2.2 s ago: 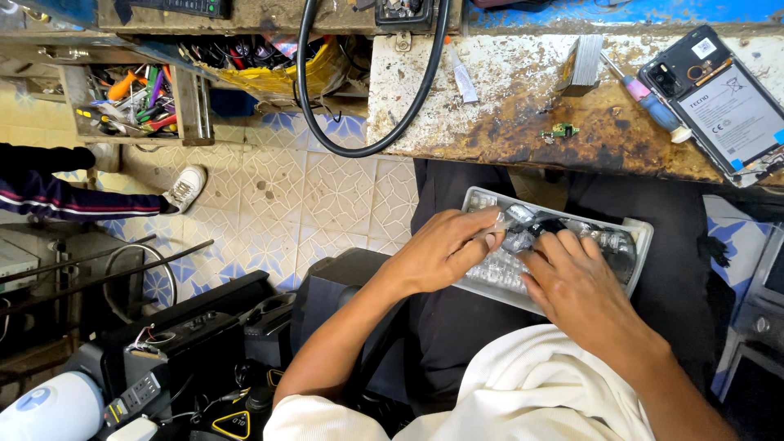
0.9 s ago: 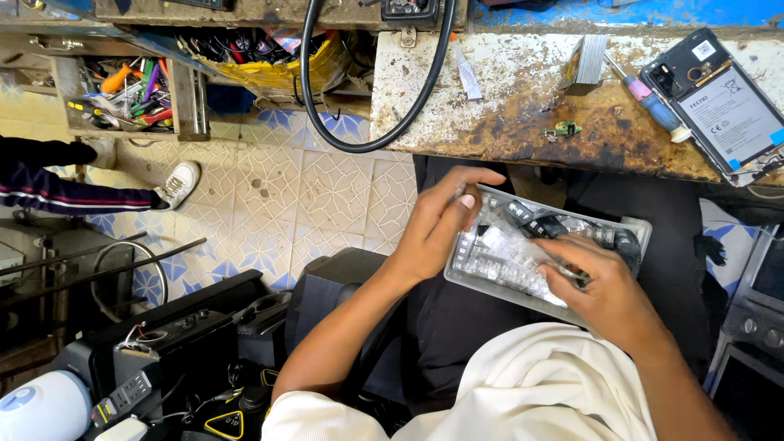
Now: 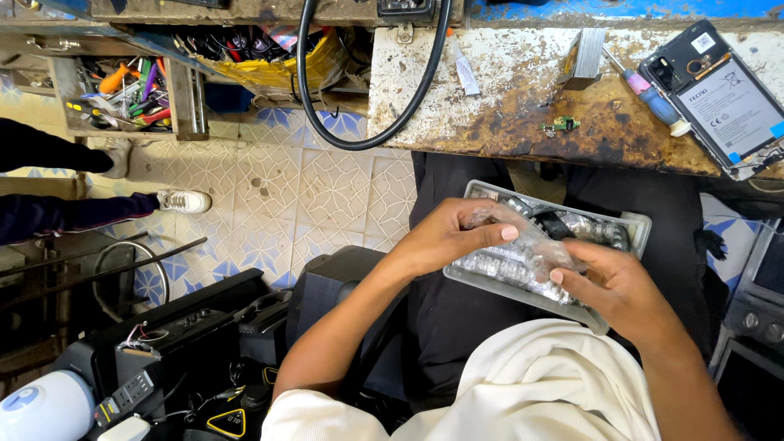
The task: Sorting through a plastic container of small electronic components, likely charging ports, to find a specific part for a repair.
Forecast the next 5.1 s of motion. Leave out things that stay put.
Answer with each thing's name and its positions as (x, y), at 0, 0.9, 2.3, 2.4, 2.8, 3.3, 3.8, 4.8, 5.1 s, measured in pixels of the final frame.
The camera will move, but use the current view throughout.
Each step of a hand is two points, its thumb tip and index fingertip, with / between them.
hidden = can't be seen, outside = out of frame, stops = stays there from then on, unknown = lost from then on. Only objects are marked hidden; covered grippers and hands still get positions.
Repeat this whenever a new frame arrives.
long clear strip of charging ports: (529, 239) (554, 229) (548, 214) (546, 207) (561, 198) stops
clear strip of silver components: hidden hidden hidden hidden hidden (510, 252) (520, 251) (530, 245) (531, 246)
short clear strip of charging ports: hidden hidden hidden hidden hidden hidden (486, 246) (464, 215) (465, 215)
left hand: (513, 230)/(529, 228) (462, 260)/(481, 260) (483, 248)/(479, 244) (482, 246)/(479, 240) (483, 239)/(478, 230) (451, 263)/(468, 256) (494, 253)/(498, 241) (504, 225)/(506, 223) (502, 221)/(501, 221)
right hand: (552, 274)/(538, 261) (567, 257)/(557, 232) (562, 264)/(555, 220) (560, 264)/(554, 221) (523, 290)/(507, 269) (540, 282)/(525, 260) (542, 282)/(534, 257) (558, 276)/(545, 234) (563, 272)/(542, 235)

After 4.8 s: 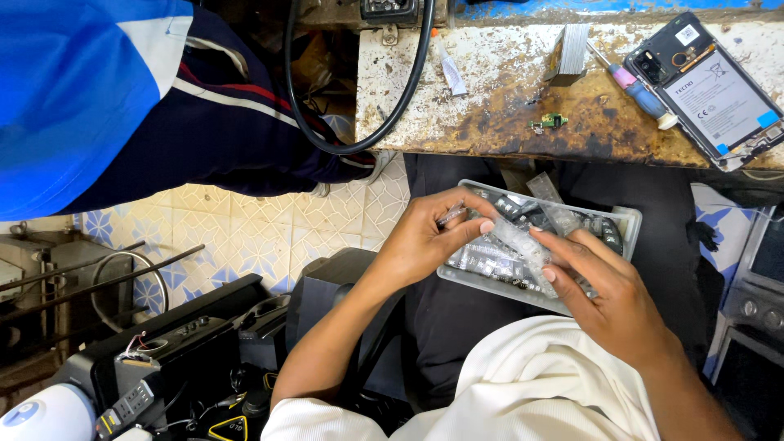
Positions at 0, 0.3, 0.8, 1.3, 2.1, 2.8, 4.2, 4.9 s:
short clear strip of charging ports: (452, 217) (453, 216) (439, 197) (447, 197) stops
black tape strip of components: hidden hidden hidden hidden (458, 247) (465, 254) (512, 247) (482, 256)
left hand: (492, 225)/(494, 223) (490, 221)/(489, 221) (460, 189)/(481, 212) (467, 189)/(488, 206) (469, 192)/(483, 209) (471, 195)/(480, 213) (468, 194)/(480, 216) (470, 191)/(480, 209)
right hand: (549, 274)/(534, 232) (554, 270)/(532, 234) (537, 290)/(533, 278) (462, 263)/(458, 259) (483, 258)/(478, 255) (476, 255)/(469, 253) (518, 238)/(527, 252) (483, 267)/(490, 265)

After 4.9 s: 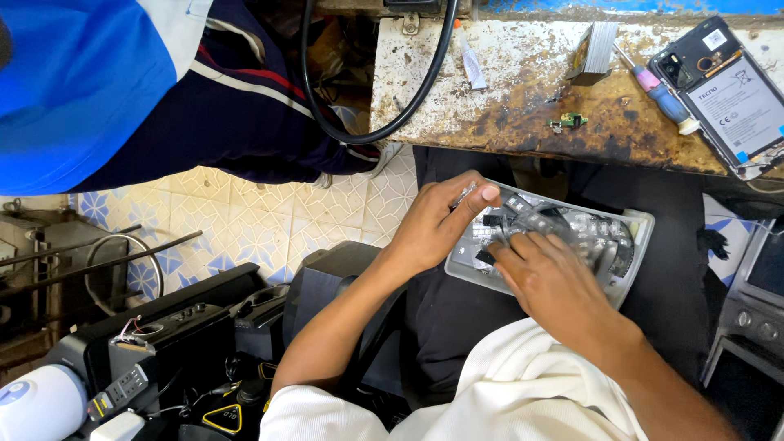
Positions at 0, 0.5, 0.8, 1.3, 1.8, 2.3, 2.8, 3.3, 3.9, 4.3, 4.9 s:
right hand: (494, 265)/(500, 263) (481, 267)/(476, 251) (482, 264)/(476, 252) (486, 266)/(484, 250) (485, 264)/(488, 262) (490, 257)/(489, 258) (497, 255)/(491, 256) (496, 256)/(490, 257) (476, 260)/(464, 252) (467, 256)/(452, 253) (493, 255)/(486, 248)

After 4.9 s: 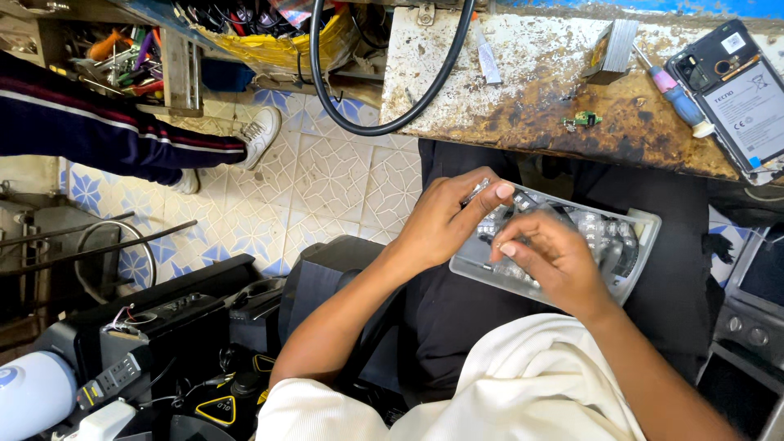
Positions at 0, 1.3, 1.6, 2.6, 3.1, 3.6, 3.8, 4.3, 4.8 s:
short clear strip of charging ports: (477, 190) (491, 207) (491, 213) (489, 204) (470, 186) (466, 186) (466, 186) (468, 186) (489, 208)
black tape strip of components: hidden (515, 254) (515, 254) (515, 245) (512, 252) (498, 223) (492, 225) (497, 222) hidden
left hand: (506, 184)/(507, 202) (517, 223)/(515, 216) (515, 225)/(520, 215) (510, 215)/(503, 215) (500, 194)/(492, 198) (496, 183)/(489, 188) (496, 185)/(497, 182) (498, 190)/(497, 186) (502, 220)/(497, 220)
right hand: (501, 251)/(493, 244) (519, 235)/(531, 218) (521, 232)/(533, 216) (546, 288)/(504, 259) (523, 246)/(502, 238) (492, 254)/(483, 228) (489, 247)/(480, 232) (488, 270)/(479, 252) (511, 299)/(483, 279)

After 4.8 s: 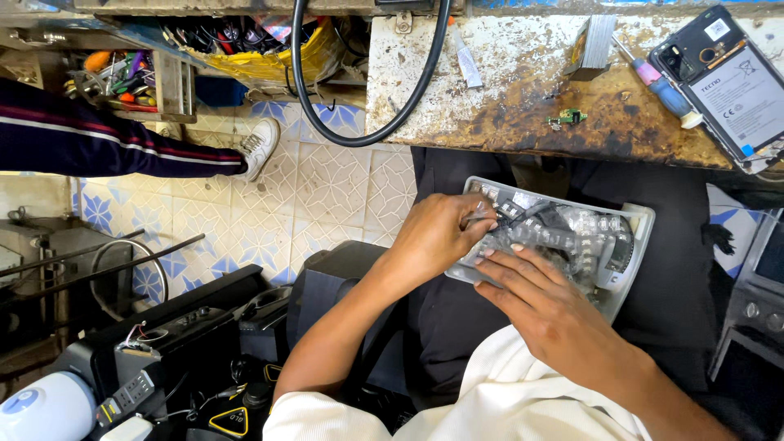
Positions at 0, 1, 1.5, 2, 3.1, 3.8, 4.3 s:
short clear strip of charging ports: (480, 212) (463, 190) (485, 209) (494, 207) hidden hidden hidden
curved black strip of charging ports: hidden (572, 212) (572, 212) (572, 212) (549, 213) (533, 219) (546, 202)
left hand: (494, 223)/(489, 224) (437, 151)/(520, 164) (494, 208)/(518, 184) (465, 228)/(517, 185) (512, 242)/(542, 219) (494, 233)/(502, 230) (534, 278)/(563, 235)
right hand: (507, 304)/(478, 285) (515, 281)/(512, 238) (509, 286)/(507, 245) (508, 287)/(506, 246) (604, 272)/(591, 259) (551, 280)/(549, 252) (521, 304)/(513, 277)

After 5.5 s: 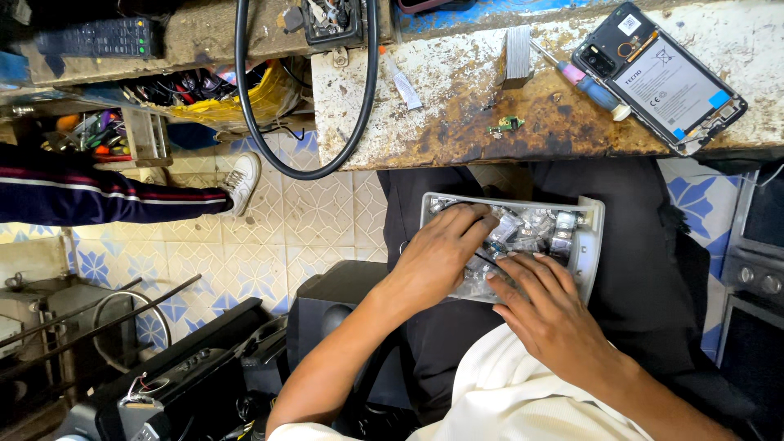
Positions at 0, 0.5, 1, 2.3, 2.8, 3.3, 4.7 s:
curved black strip of charging ports: hidden hidden hidden (471, 209) (468, 209) (462, 207) (451, 207)
left hand: (470, 254)/(494, 223) (455, 249)/(492, 220) (480, 250)/(496, 222) (487, 261)/(499, 237) (496, 266)/(515, 237) (476, 258)/(487, 235) (489, 231)/(499, 226)
right hand: (494, 307)/(490, 280) (494, 308)/(481, 286) (494, 308)/(482, 287) (492, 310)/(478, 285) (491, 313)/(480, 288) (493, 311)/(477, 287) (484, 312)/(472, 286)

